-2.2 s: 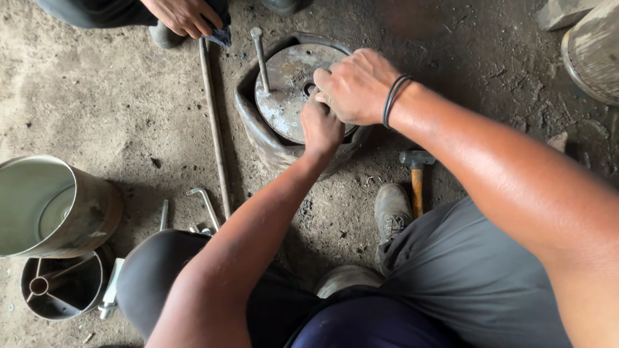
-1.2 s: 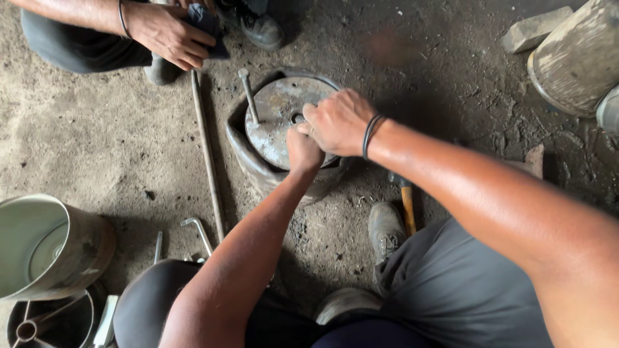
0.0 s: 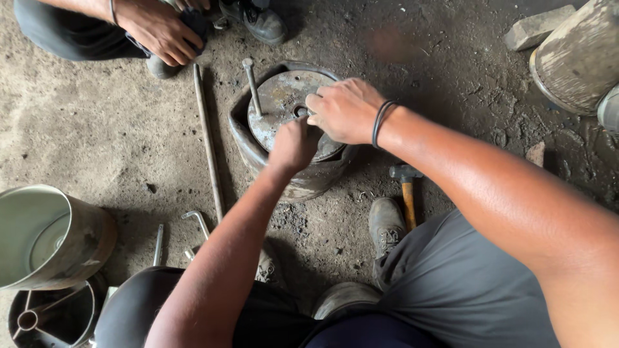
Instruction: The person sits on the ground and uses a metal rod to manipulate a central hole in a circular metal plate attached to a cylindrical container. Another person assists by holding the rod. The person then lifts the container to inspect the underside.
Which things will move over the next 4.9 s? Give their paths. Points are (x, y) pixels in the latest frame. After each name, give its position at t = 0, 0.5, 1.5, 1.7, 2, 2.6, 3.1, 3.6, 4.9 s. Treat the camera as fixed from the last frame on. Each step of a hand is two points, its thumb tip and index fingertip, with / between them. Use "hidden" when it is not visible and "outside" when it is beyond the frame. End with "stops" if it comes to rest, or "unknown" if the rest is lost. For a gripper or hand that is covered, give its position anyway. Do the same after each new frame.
left hand: (318, 126)/(314, 131) (323, 119)/(322, 131) (327, 127)/(322, 133) (321, 126)/(313, 122) (316, 128)/(302, 137) (315, 132)/(296, 142) (313, 129)/(306, 134) (326, 119)/(323, 125) (332, 117)/(329, 120)

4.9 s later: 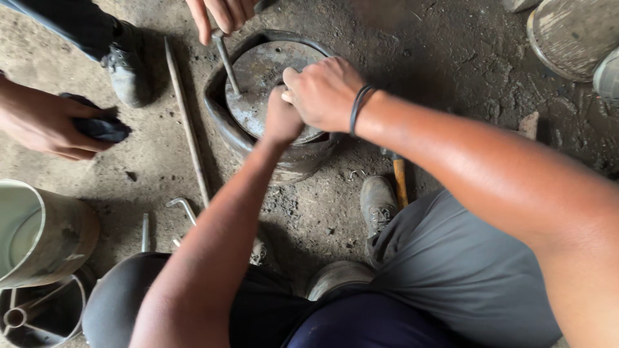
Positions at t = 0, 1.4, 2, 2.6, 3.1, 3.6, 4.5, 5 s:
left hand: (313, 97)/(311, 100) (296, 107)/(290, 111) (304, 105)/(297, 107) (307, 100)/(307, 106) (303, 106)/(292, 108) (303, 102)/(297, 103) (302, 111)/(290, 108) (336, 83)/(332, 85)

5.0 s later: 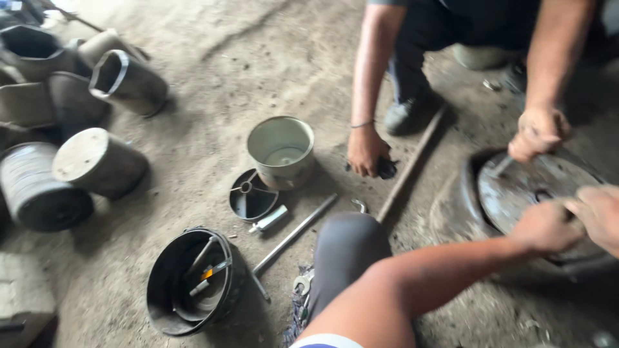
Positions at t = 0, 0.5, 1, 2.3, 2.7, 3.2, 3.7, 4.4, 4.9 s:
long steel hex bolt: hidden hidden (561, 210) (577, 204) (571, 205) hidden hidden hidden hidden
left hand: (589, 220)/(578, 219) (584, 219)/(572, 220) (554, 220)/(546, 220) (569, 224)/(554, 218) (564, 217)/(552, 217) (558, 229)/(536, 224) (547, 228)/(530, 224) (532, 221)/(521, 218) (552, 227)/(545, 223)
right hand: (547, 195)/(566, 199) (551, 190)/(569, 206) (554, 202)/(580, 204) (566, 198)/(593, 209) (570, 196)/(596, 206) (577, 216)/(585, 209) (554, 203)/(580, 213) (555, 201)/(580, 213) (556, 205)/(573, 215)

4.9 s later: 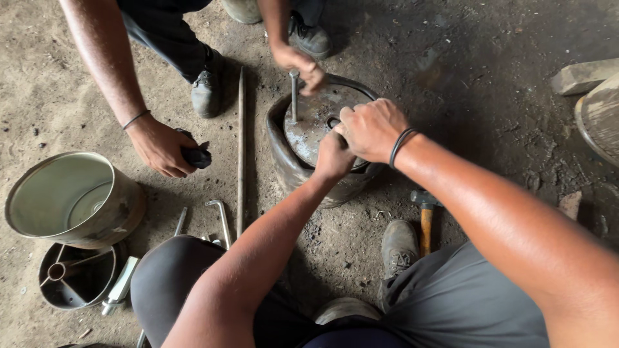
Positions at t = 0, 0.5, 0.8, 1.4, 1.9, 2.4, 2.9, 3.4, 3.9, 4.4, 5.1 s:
long steel hex bolt: (294, 97) (294, 97) (298, 82) hidden hidden hidden (305, 103) (313, 84) (320, 65) (312, 99) (308, 103)
left hand: (356, 139)/(352, 138) (298, 99)/(297, 93) (305, 85)/(296, 83) (314, 46)/(314, 79) (305, 55)/(310, 76) (306, 48)/(304, 74) (308, 46)/(301, 73) unknown
right hand: (342, 125)/(358, 127) (333, 132)/(349, 122) (327, 133)/(342, 124) (340, 128)/(349, 138) (345, 129)/(347, 138) (340, 126)/(345, 136) (347, 127)/(349, 137) (331, 111)/(326, 120) (316, 108)/(309, 120) (352, 123)/(351, 129) (348, 124)/(350, 130)

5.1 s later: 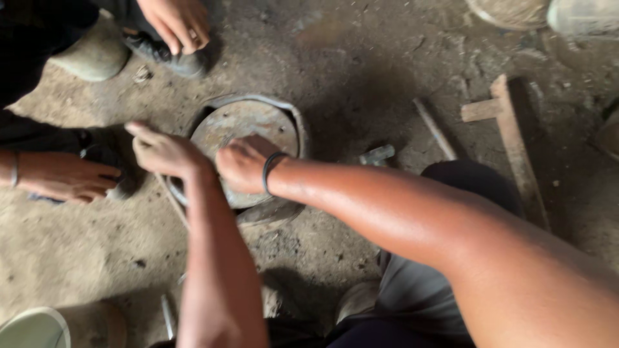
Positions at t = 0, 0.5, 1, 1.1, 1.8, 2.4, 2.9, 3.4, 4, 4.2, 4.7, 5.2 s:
long steel hex bolt: (190, 161) (192, 163) (179, 158) (177, 156) (198, 161) (194, 165) (200, 176) hidden hidden hidden hidden (194, 172)
right hand: (233, 167)/(241, 170) (232, 167)/(236, 172) (206, 162)/(213, 172) (207, 166)/(214, 174) (243, 163)/(250, 171) (239, 166)/(246, 174) (234, 177)/(246, 180) (238, 182)/(248, 181) (241, 176)/(245, 178) (234, 179)/(243, 179) (236, 176)/(245, 182) (231, 170)/(243, 178)

